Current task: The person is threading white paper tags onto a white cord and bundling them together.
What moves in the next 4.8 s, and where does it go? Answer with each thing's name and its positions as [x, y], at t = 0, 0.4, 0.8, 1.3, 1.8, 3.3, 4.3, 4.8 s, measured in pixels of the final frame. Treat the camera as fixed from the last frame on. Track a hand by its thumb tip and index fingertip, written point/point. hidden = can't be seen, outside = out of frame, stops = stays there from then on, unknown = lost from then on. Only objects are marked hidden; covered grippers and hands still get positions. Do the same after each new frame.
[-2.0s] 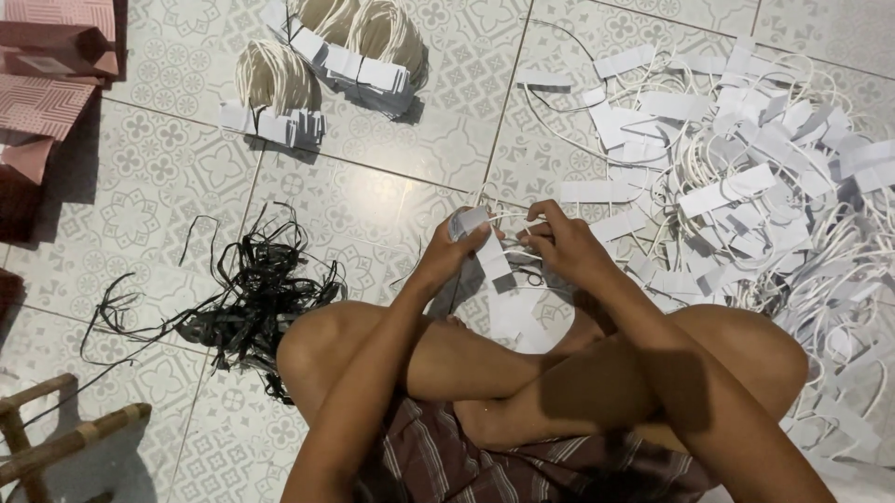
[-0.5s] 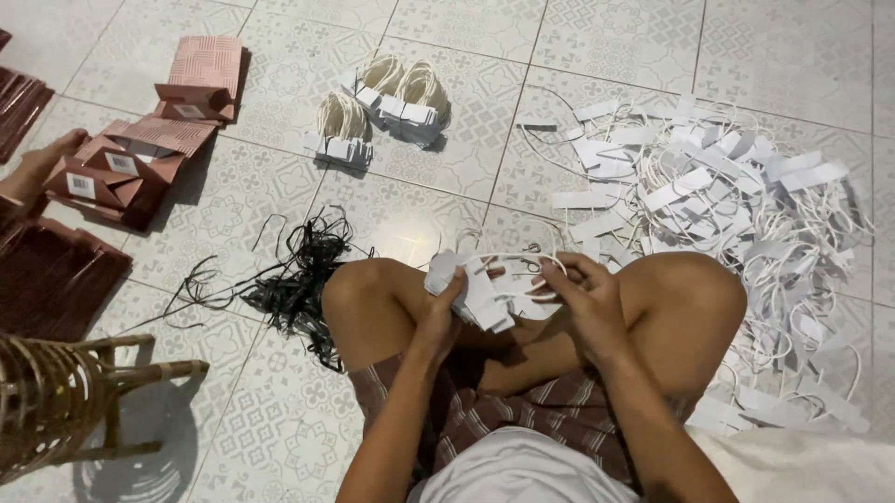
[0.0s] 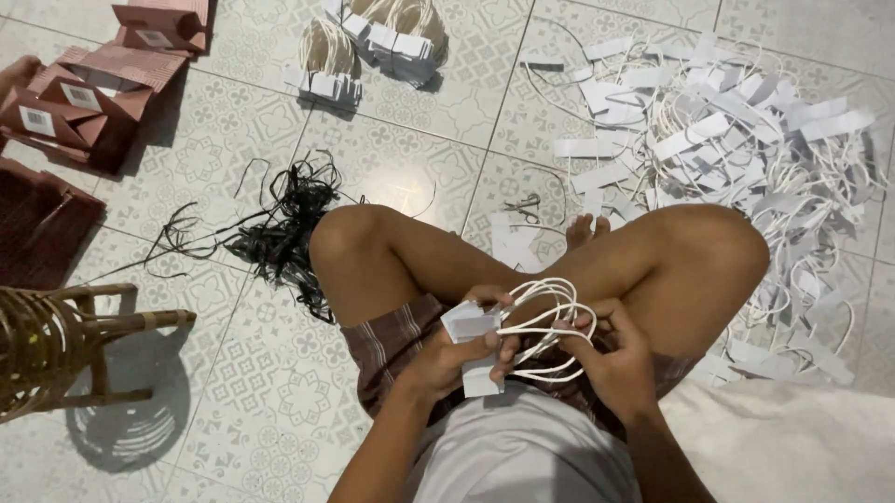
bundle of white cord handles with paper tags: [509, 335] [520, 359] [524, 339] [519, 320] [506, 269] [472, 248] [503, 287] [497, 297]
white cord handle with paper tag: hidden hidden hidden hidden hidden [587, 179] [492, 274] hidden
left hand: [498, 342]/[506, 301] [491, 349]/[511, 353] [470, 299]/[485, 308] [480, 324]/[480, 300] [462, 260]/[474, 241] [449, 225]/[452, 200] [500, 293]/[511, 270] [492, 298]/[495, 283]
right hand: [564, 343]/[579, 329] [546, 336]/[556, 293] [600, 332]/[582, 274] [596, 309]/[575, 287] [551, 236]/[531, 221] [614, 189]/[617, 179] [524, 287]/[527, 234] [527, 281]/[521, 257]

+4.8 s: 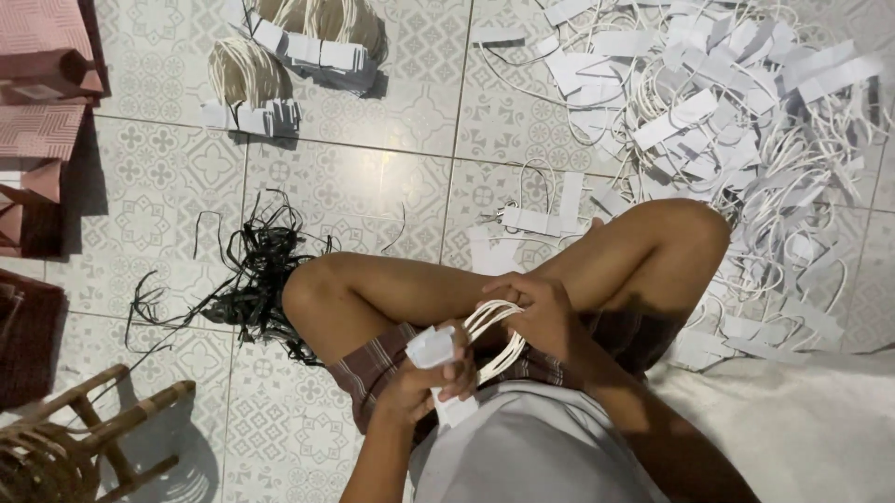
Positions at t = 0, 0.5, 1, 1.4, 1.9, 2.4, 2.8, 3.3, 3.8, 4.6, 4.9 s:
bundle of white cord handles with paper tags: [466, 358] [475, 337] [457, 280] [471, 277] [442, 266] [481, 249] [464, 263] stops
long white cord with two tags: [503, 56] [503, 56] [503, 56] [503, 56] [503, 56] [503, 56] [503, 56] [535, 79] [516, 58] [528, 31] [528, 31]
white cord handle with paper tag: [531, 211] [531, 211] [526, 219] [523, 224] [540, 226] [493, 245] hidden hidden hidden hidden hidden
white cord handle with paper tag: hidden hidden hidden hidden hidden hidden hidden hidden hidden [547, 127] [532, 154]
left hand: [457, 380]/[459, 353] [471, 382]/[470, 364] [426, 260]/[436, 276] [433, 252]/[446, 264] [401, 247]/[417, 245] [468, 229]/[469, 235] [452, 254]/[446, 238] [455, 247]/[452, 234] stops
right hand: [498, 315]/[487, 292] [502, 289]/[479, 282] [494, 230]/[493, 222] [530, 188]/[525, 168] [582, 164]/[583, 163] [510, 202]/[510, 202] [575, 157]/[570, 140] [575, 107]/[570, 99] [528, 87]/[527, 78] [559, 133]/[547, 147] [603, 117]/[585, 129]

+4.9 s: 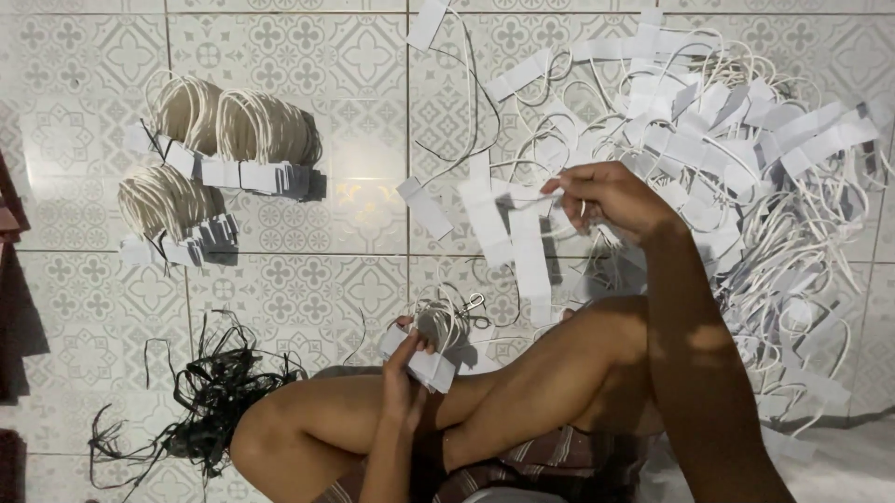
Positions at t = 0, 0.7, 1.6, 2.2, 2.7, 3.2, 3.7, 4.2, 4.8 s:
bundle of white cord handles with paper tags: [427, 347] [431, 345] [404, 349] stops
white cord handle with paper tag: [492, 221] [458, 186] [417, 205] stops
small bunch of white tagged cord handles: hidden hidden [520, 174] [521, 184] [514, 178] [521, 166] [529, 184] [523, 190] [469, 189]
left hand: [413, 334]/[412, 320] [419, 331]/[417, 316] [381, 340]/[385, 325] [386, 335]/[389, 321] [391, 332]/[394, 316] [392, 331]/[393, 316] [393, 330]/[399, 314] [395, 329]/[398, 313] [387, 320]/[397, 336]
right hand: [566, 180]/[547, 192] [530, 163]/[517, 172] [458, 245]/[448, 250] [536, 163]/[538, 162] [541, 150]/[544, 148] [548, 138]/[536, 110] [541, 150]/[537, 99] [531, 154]/[517, 144] [504, 190]/[491, 173]

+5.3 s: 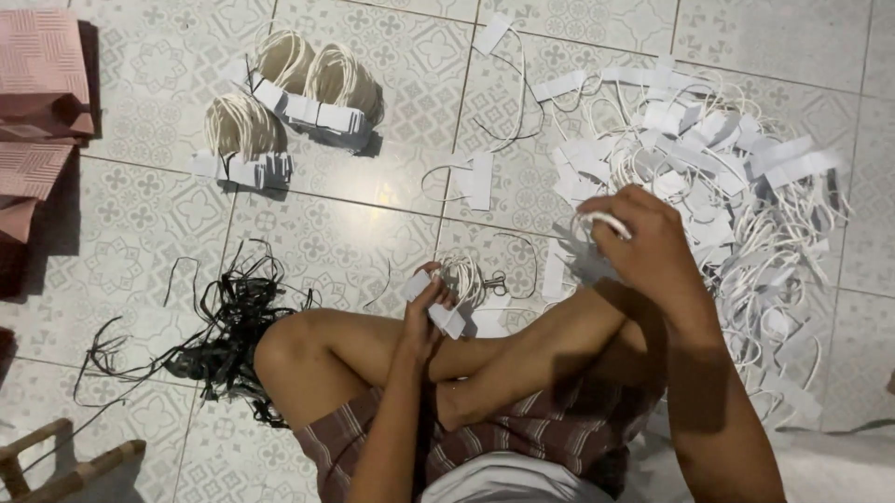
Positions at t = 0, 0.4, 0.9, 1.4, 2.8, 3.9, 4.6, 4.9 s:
bundle of white cord handles with paper tags: [446, 295] [460, 301] [484, 357] [487, 423] [402, 353] [450, 332] [496, 316] [500, 302]
white cord handle with paper tag: [466, 182] [466, 182] [466, 182] [466, 182] [466, 182] [464, 339] hidden hidden
small bunch of white tagged cord handles: [587, 240] [541, 330] [493, 352] hidden hidden hidden hidden hidden
left hand: [435, 265]/[438, 283] [423, 294]/[447, 267] [419, 392]/[460, 303] outside/[469, 435] [379, 349]/[375, 343] [428, 338]/[432, 308] [472, 307]/[476, 279] [477, 294]/[481, 274]
right hand: [600, 226]/[584, 212] [589, 319]/[578, 306] [548, 318]/[538, 300] [519, 378]/[521, 378] [450, 230]/[448, 195] [526, 314]/[519, 305] [639, 269]/[641, 256] [668, 246]/[683, 230]

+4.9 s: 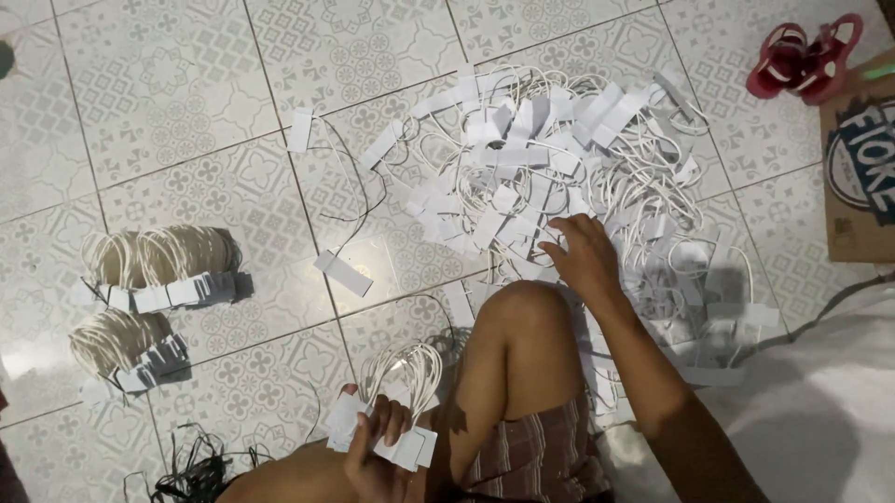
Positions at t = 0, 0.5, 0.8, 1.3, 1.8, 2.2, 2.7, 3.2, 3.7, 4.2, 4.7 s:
bundle of white cord handles with paper tags: [389, 408] [397, 393] [393, 393] [396, 388] [396, 389] [394, 396] [389, 401] [385, 407] [375, 419] [355, 486] [369, 502]
small bunch of white tagged cord handles: [515, 224] [497, 223] [505, 173] [536, 167] [540, 183] [492, 205] [458, 263] [477, 252] [423, 324] [409, 479] hidden
left hand: [360, 415]/[358, 391] [373, 397]/[365, 374] [370, 395]/[380, 415] [372, 393]/[379, 375] [372, 392]/[369, 367] [376, 398]/[370, 372] [366, 405]/[361, 379] [361, 408]/[356, 384] [340, 425]/[340, 395] outside/[314, 439] outside/[348, 438]
right hand: [547, 246]/[552, 224] [503, 245]/[497, 210] [543, 197]/[533, 193] [560, 197]/[562, 194] [538, 234]/[545, 228] [523, 196]/[525, 178] [470, 226]/[470, 225] [497, 229]/[498, 227] [434, 335]/[423, 315] [393, 415]/[382, 403] [374, 489]/[378, 426]

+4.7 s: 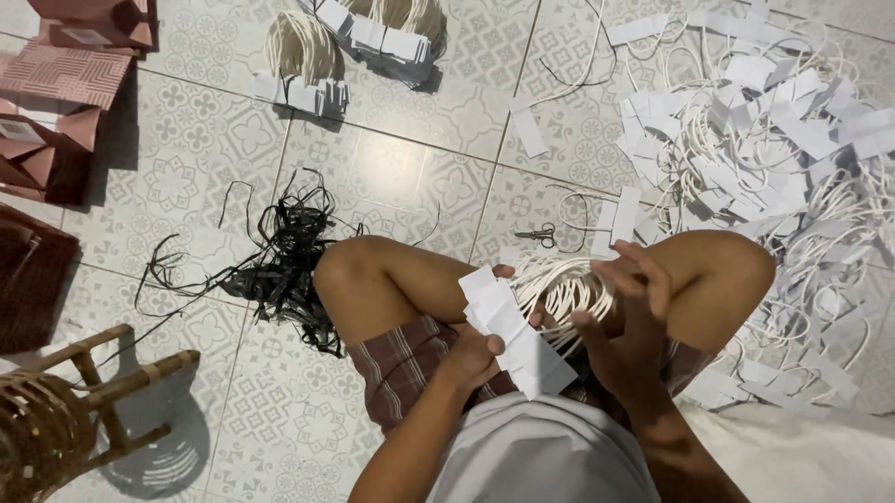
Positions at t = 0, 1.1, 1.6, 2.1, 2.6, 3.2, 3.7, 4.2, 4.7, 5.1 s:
bundle of white cord handles with paper tags: [534, 321] [553, 392] [553, 394] [543, 390] [537, 386] [539, 378] [541, 369] [544, 343] [528, 349] [520, 354]
left hand: [494, 352]/[510, 265] [563, 426]/[574, 307] [554, 429]/[566, 330] [554, 444]/[529, 293] [538, 446]/[544, 299] [551, 459]/[544, 289] [544, 418]/[537, 288] [535, 389]/[538, 306] [520, 378]/[512, 282] [482, 376]/[482, 281]
right hand: [571, 310]/[591, 263] [535, 482]/[530, 408] [549, 475]/[531, 410] [522, 487]/[507, 394] [546, 484]/[496, 412] [556, 461]/[500, 405] [545, 443]/[496, 393] [538, 388]/[463, 368] [537, 476]/[540, 385] [591, 338]/[561, 354]

